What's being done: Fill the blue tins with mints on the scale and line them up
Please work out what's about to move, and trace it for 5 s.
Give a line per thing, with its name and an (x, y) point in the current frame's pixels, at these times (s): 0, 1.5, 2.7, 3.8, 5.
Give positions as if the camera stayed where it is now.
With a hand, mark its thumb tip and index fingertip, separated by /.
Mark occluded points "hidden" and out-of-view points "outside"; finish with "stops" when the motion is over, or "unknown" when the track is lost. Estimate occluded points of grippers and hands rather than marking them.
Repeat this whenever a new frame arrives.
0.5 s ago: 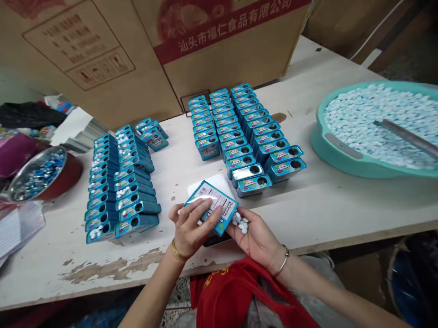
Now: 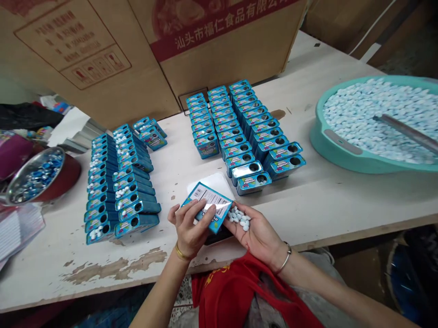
blue mint tin: (208, 206) (209, 200) (209, 200) (209, 200) (200, 156)
handful of white mints: (239, 218) (277, 263) (283, 267) (264, 256) (268, 238)
left hand: (207, 219)/(215, 210) (268, 259)/(269, 259) (274, 265)/(275, 260) (257, 254)/(258, 253) (203, 161)/(199, 152)
right hand: (233, 204)/(229, 198) (262, 243)/(259, 240) (269, 247)/(263, 238) (255, 239)/(247, 230) (264, 225)/(257, 218)

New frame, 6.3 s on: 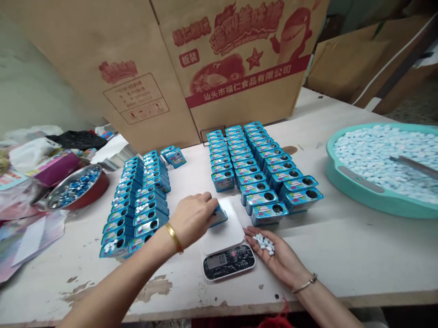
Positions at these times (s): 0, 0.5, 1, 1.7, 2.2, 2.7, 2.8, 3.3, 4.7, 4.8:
blue mint tin: (215, 215) (202, 219) (202, 219) (202, 219) (203, 220) (212, 234) (211, 235) (205, 226) (206, 239) (206, 239)
handful of white mints: (264, 243) (257, 248) (274, 287) (267, 287) (245, 255) (242, 251) (243, 252) (251, 255) (268, 274) (267, 275)
left hand: (215, 215)/(211, 212) (232, 254)/(231, 239) (268, 290)/(271, 280) (260, 287)/(267, 282) (210, 228)/(199, 213) (210, 249)/(223, 236) (209, 249)/(221, 236) (211, 232)/(201, 219) (263, 279)/(268, 278) (262, 277)/(267, 277)
right hand: (257, 233)/(252, 228) (250, 237)/(245, 232) (262, 266)/(253, 256) (255, 266)/(249, 259) (242, 239)/(235, 234) (238, 232)/(236, 228) (237, 232)/(235, 227) (248, 238)/(244, 233) (261, 256)/(255, 249) (261, 255)/(254, 248)

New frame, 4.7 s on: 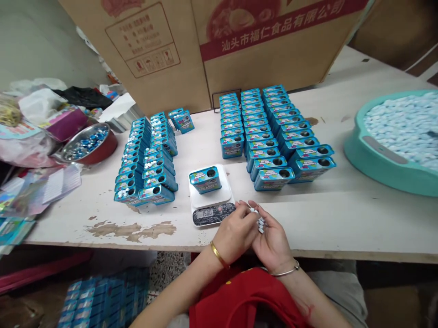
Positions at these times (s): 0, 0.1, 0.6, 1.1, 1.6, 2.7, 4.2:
handful of white mints: (259, 222) (259, 222) (248, 210) (255, 215) (261, 225) (260, 226) (269, 225)
left hand: (255, 225)/(259, 225) (253, 224)/(258, 225) (221, 179)/(220, 177) (208, 173)/(212, 173) (200, 167)/(200, 164) (256, 229)/(255, 231) (182, 174)/(187, 162)
right hand: (256, 209)/(251, 202) (255, 208)/(251, 201) (252, 200)/(246, 195) (257, 205)/(253, 199) (263, 216)/(259, 208) (258, 216)/(250, 205) (271, 217)/(264, 208)

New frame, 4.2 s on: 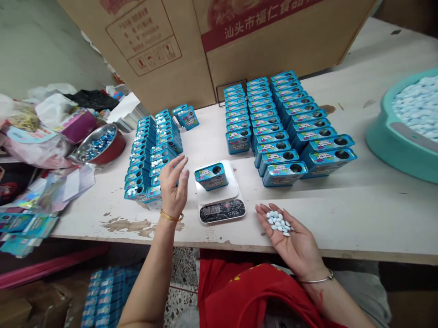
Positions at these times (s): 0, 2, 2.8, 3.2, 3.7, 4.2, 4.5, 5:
blue mint tin: (188, 118) (192, 139) (208, 175) (208, 175) (208, 175) (216, 181) (211, 185) (214, 183)
handful of white mints: (279, 222) hidden (281, 238) (281, 244) (259, 218) (242, 197) stops
left hand: (187, 172)/(190, 160) (193, 138)/(193, 138) (278, 247)/(279, 239) (273, 241)/(277, 238) (215, 189)/(189, 170) (213, 191)/(222, 184) (212, 194)/(220, 192) (211, 191)/(212, 183)

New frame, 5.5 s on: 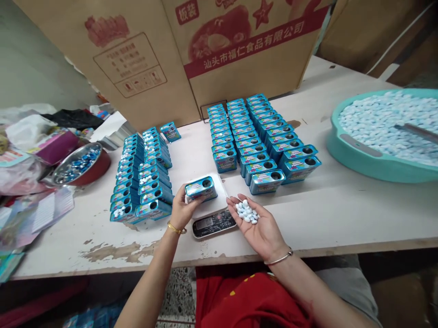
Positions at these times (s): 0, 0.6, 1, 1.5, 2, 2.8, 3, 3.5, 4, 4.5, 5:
blue mint tin: (201, 190) (202, 191) (202, 191) (202, 191) (213, 200) (201, 190) (201, 190) (201, 190) (201, 190) (218, 170) (231, 165)
handful of white mints: (246, 212) (254, 240) (259, 240) (251, 236) (240, 215) (245, 219) (247, 229) (274, 256) (269, 253) (266, 248) (267, 247)
left hand: (204, 197)/(198, 186) (254, 252)/(258, 240) (258, 249)/(260, 248) (214, 209)/(192, 189) (206, 208)/(214, 197) (208, 201)/(197, 186) (236, 222)/(238, 220) (264, 248)/(265, 246) (199, 187)/(198, 185) (220, 174)/(214, 161) (228, 162)/(224, 150)
right hand: (247, 201)/(242, 196) (247, 227)/(243, 221) (251, 227)/(248, 223) (249, 224)/(246, 220) (240, 201)/(236, 196) (244, 207)/(237, 201) (244, 217)/(238, 209) (264, 240)/(258, 231) (262, 239)/(256, 232) (260, 234)/(254, 230) (260, 232)/(254, 229)

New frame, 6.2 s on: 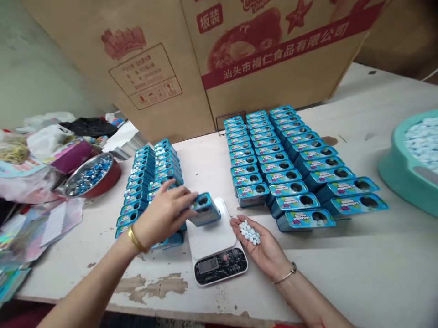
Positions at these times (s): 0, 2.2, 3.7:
blue mint tin: (203, 210) (204, 221) (207, 235)
handful of white mints: (249, 232) hidden (257, 269)
left hand: (195, 207)/(200, 195) (209, 227)/(195, 210) (211, 244)/(200, 227)

